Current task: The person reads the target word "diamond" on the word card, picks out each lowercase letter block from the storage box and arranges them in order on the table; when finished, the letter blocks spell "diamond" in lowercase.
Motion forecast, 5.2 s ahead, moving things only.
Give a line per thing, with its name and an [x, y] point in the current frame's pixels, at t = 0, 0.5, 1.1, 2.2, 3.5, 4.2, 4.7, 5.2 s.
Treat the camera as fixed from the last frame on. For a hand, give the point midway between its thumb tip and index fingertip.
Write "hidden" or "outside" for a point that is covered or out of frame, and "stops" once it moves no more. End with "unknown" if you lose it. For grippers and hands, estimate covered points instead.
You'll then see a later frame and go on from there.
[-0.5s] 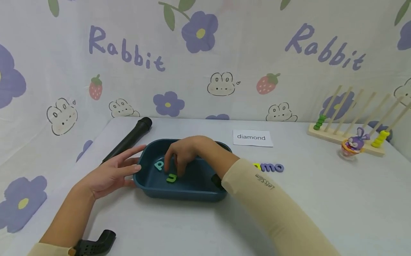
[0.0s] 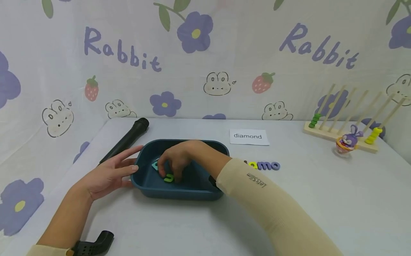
green letter n block: [169, 178] [169, 177] [168, 165] [173, 138] [196, 138] [211, 138] [215, 136] [225, 137]
right hand: [177, 175] [178, 172] [173, 162] [178, 142] [200, 136] [213, 134] [217, 136] [228, 138]

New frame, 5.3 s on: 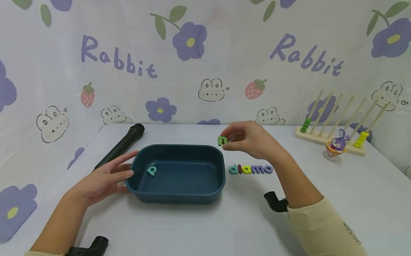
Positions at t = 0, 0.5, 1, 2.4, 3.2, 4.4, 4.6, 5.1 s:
green letter n block: [222, 141] [239, 144] [254, 146] [280, 162] [278, 168] stops
right hand: [225, 142] [240, 145] [253, 147] [277, 159] [274, 165] [274, 160] [271, 154] [258, 145]

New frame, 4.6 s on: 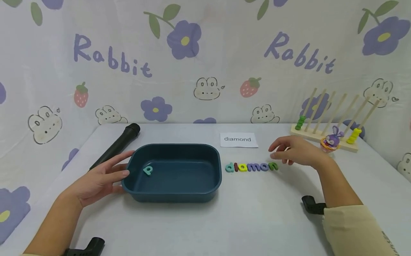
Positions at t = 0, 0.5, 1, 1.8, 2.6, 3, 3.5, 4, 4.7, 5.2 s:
right hand: [267, 152] [253, 143] [239, 138] [209, 133] [178, 134] [168, 138] [161, 146] [157, 160] [158, 169] [160, 168]

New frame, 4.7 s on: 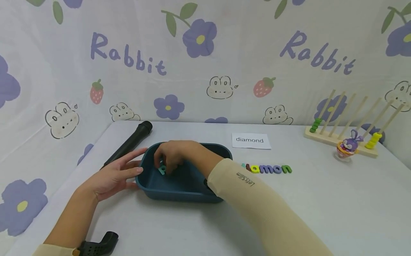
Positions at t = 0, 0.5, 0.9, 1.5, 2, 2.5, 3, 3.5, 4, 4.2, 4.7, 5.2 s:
teal letter d block: [162, 169] [163, 170] [163, 166] [168, 156] [170, 146] [173, 137] [179, 131] [188, 128] [195, 124] [197, 123] [205, 124] [216, 124]
right hand: [170, 167] [172, 166] [171, 163] [174, 156] [176, 148] [179, 140] [182, 130] [190, 128] [196, 124] [199, 124] [207, 126] [217, 126]

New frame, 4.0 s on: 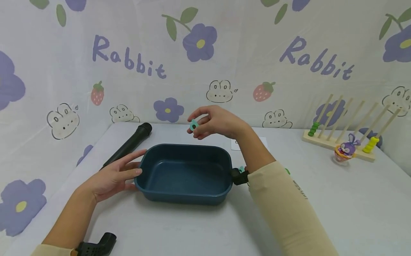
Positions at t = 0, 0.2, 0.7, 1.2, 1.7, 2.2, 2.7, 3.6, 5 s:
teal letter d block: [194, 126] [196, 125] [204, 126] [215, 127] [227, 128] [239, 130] [253, 136] [280, 146] [295, 170]
right hand: [196, 126] [199, 127] [206, 129] [216, 129] [227, 129] [239, 132] [251, 138] [276, 147] [289, 167]

